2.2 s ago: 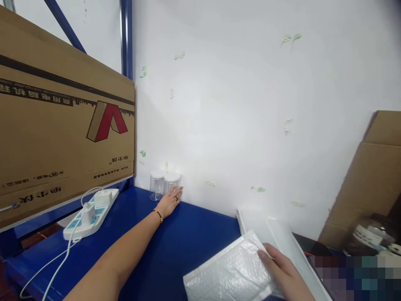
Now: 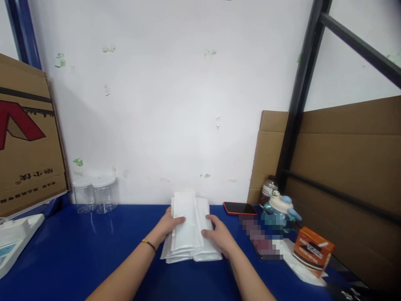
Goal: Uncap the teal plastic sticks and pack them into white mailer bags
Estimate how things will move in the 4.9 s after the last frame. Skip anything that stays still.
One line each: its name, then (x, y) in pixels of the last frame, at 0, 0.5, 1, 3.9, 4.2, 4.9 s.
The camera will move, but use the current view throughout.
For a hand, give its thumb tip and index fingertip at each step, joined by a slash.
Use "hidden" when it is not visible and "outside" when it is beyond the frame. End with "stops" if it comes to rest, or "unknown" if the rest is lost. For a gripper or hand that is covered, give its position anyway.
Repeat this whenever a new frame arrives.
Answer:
white bubble mailer bag: (184, 222) (139, 231) (113, 226) (127, 223) (127, 222) (178, 232)
stack of white mailer bags: (192, 234) (145, 244) (115, 239) (121, 238) (120, 234) (120, 234)
left hand: (186, 218)/(178, 207) (137, 223)/(118, 212) (111, 221)/(105, 211) (134, 213)/(121, 208) (132, 219)/(126, 206) (175, 222)/(189, 232)
right hand: (205, 233)/(206, 217) (164, 242)/(163, 219) (133, 245)/(140, 220) (138, 236)/(150, 217) unknown

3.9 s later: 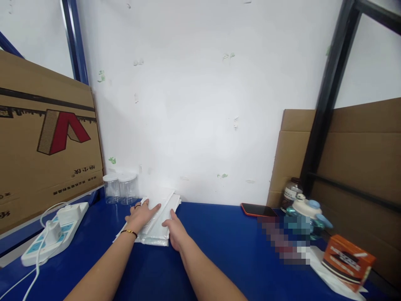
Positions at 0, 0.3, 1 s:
white bubble mailer bag: (152, 214) (153, 213) (200, 225)
left hand: (158, 205)/(147, 200) (157, 211)/(152, 199) (197, 215)/(210, 226)

